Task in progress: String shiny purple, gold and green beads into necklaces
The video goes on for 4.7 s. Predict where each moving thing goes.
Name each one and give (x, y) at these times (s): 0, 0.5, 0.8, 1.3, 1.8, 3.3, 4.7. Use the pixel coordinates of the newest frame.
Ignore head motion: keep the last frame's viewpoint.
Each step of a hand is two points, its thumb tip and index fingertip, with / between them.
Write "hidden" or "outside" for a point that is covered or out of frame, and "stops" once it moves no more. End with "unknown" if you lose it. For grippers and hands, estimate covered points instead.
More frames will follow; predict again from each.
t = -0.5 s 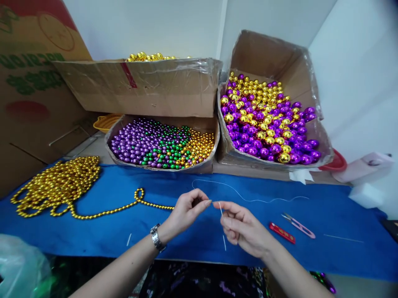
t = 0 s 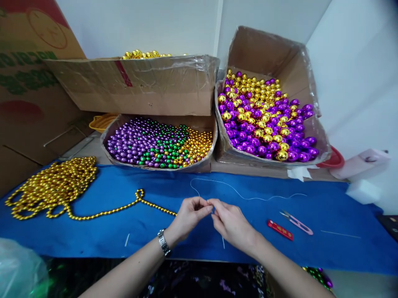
long gold bead strand: (62, 185) (61, 185) (61, 186) (62, 186) (63, 184) (57, 189) (83, 207)
thin white thread: (221, 182) (220, 182) (222, 183) (222, 182) (223, 182) (222, 184) (232, 196)
left hand: (214, 207)/(211, 210) (210, 202)/(207, 208) (211, 209)/(207, 213) (212, 209)/(209, 213) (213, 208)/(213, 213) (216, 208)/(215, 194) unknown
right hand: (216, 216)/(206, 205) (212, 214)/(211, 216) (218, 207)/(215, 209) (215, 211)/(209, 205) (215, 210)/(210, 206) (225, 208)/(216, 196) (231, 237)/(232, 241)

